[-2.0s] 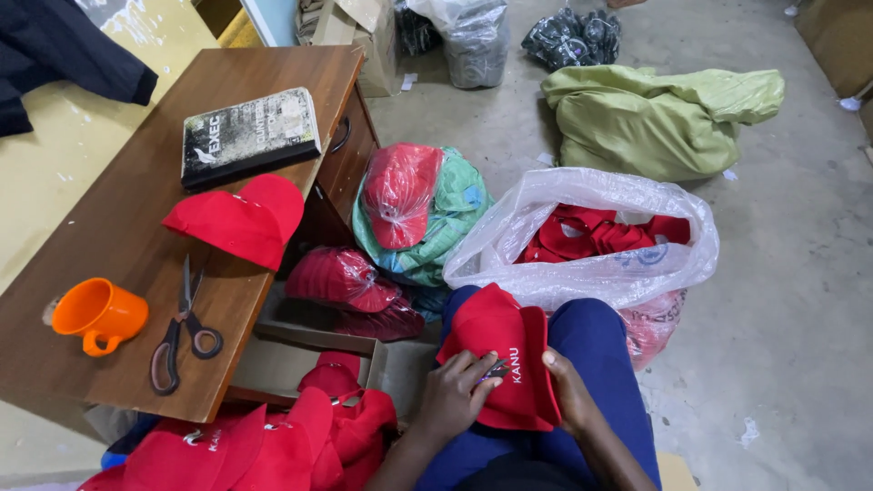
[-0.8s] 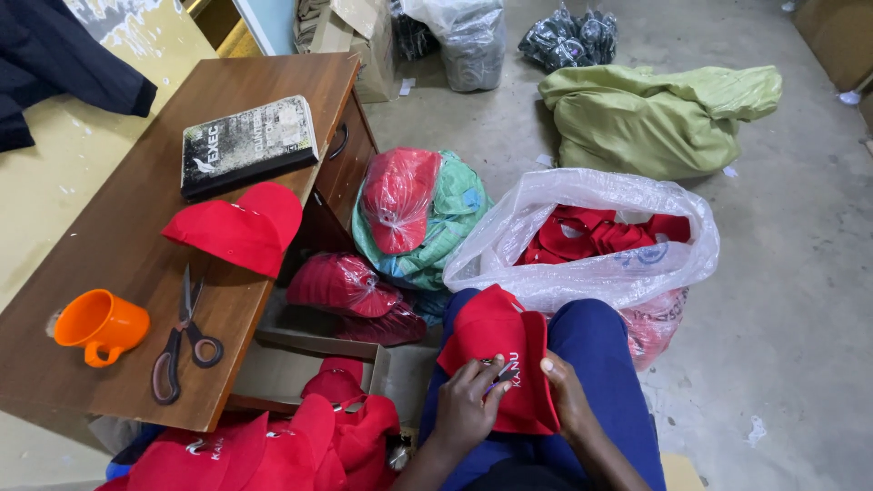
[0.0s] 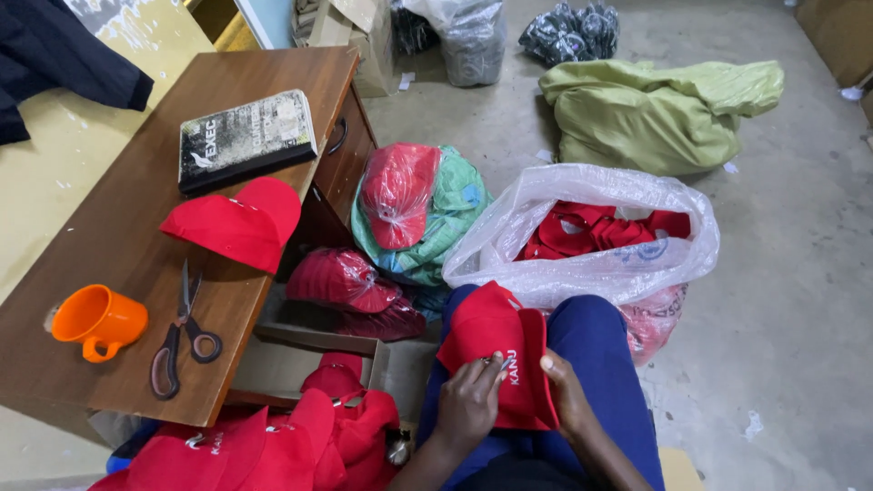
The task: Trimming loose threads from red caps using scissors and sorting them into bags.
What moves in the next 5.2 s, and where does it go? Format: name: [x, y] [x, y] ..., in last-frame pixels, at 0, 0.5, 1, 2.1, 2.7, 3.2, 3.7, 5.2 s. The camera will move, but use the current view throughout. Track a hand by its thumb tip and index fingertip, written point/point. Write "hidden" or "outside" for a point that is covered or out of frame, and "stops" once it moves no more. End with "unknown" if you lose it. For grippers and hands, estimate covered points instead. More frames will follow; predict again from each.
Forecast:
left hand: [501, 375]/[502, 355] [505, 389]/[507, 367] [506, 389]/[507, 366] [503, 385]/[509, 367] [505, 392]/[504, 367] [506, 391]/[504, 366] [506, 389]/[506, 367] [502, 384]/[503, 366]

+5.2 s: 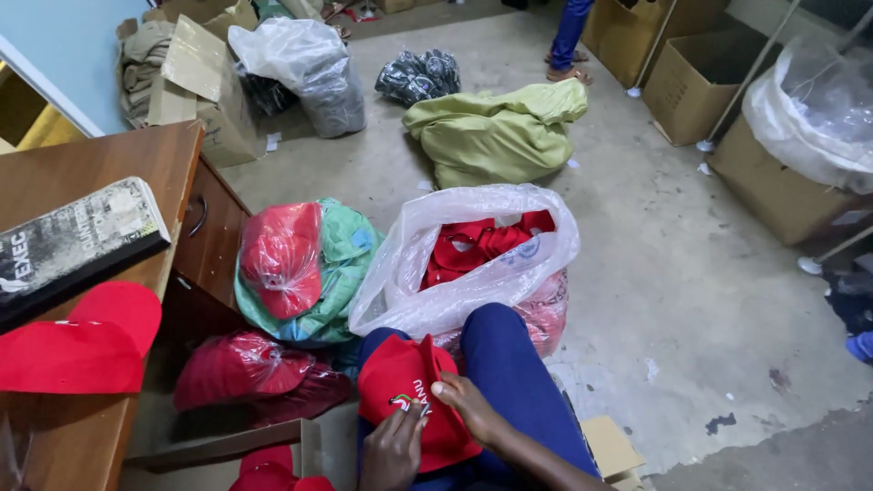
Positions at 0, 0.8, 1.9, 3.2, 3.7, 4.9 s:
red KANU cap: [413, 398] [415, 399] [417, 399] [425, 386] [426, 390] [439, 470]
red KANU cap: hidden hidden hidden hidden outside [420, 390]
small metal thread snips: [417, 413] [421, 416] [417, 416] [243, 485] hidden [345, 397]
left hand: [424, 420]/[421, 402] [423, 426]/[419, 400] [424, 423]/[421, 401] outside/[236, 486] outside [345, 387]/[351, 368]
right hand: [432, 385]/[425, 395] [444, 383]/[420, 373] [448, 385]/[423, 375] [448, 439]/[428, 403] [446, 445]/[427, 412] [481, 382]/[456, 376]

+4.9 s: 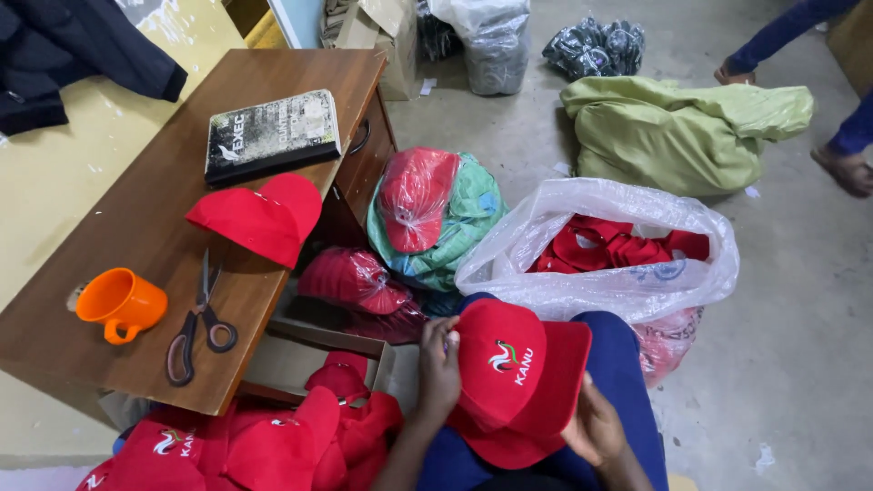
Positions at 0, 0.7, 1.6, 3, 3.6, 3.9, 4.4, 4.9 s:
red KANU cap: [516, 366] [516, 371] [516, 372] [516, 376] [515, 373] [513, 378] stops
small metal thread snips: [446, 341] [481, 373] [482, 377] [484, 377] [491, 385] [499, 390] stops
left hand: [450, 332]/[459, 318] [481, 385]/[485, 350] [479, 387]/[485, 358] [478, 382]/[491, 361] [491, 393]/[495, 362] [495, 398]/[500, 377] stops
right hand: [580, 384]/[553, 368] [558, 407]/[533, 354] [553, 413]/[537, 353] [553, 422]/[528, 361] [555, 400]/[533, 351] [556, 389]/[530, 354] stops

